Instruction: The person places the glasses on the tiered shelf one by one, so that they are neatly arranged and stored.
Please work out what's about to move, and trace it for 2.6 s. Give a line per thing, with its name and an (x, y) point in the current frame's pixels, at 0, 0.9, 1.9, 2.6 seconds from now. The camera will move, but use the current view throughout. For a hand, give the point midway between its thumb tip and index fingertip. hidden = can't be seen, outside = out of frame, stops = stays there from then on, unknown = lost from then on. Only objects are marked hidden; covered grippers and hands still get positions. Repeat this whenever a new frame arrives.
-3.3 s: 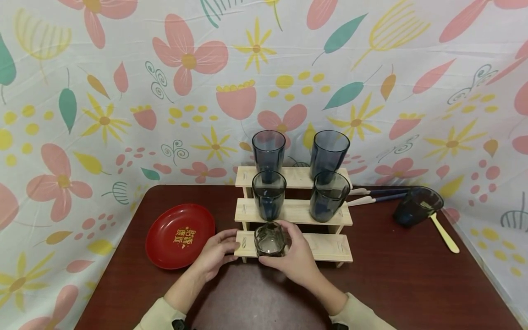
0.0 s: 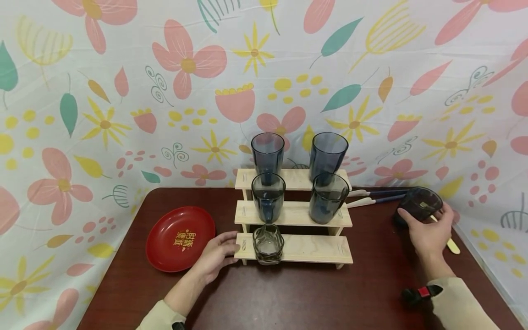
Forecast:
dark smoky glass tumbler: (418, 207) (397, 212) (345, 237) (329, 240)
right hand: (429, 204) (407, 211) (352, 235) (336, 239)

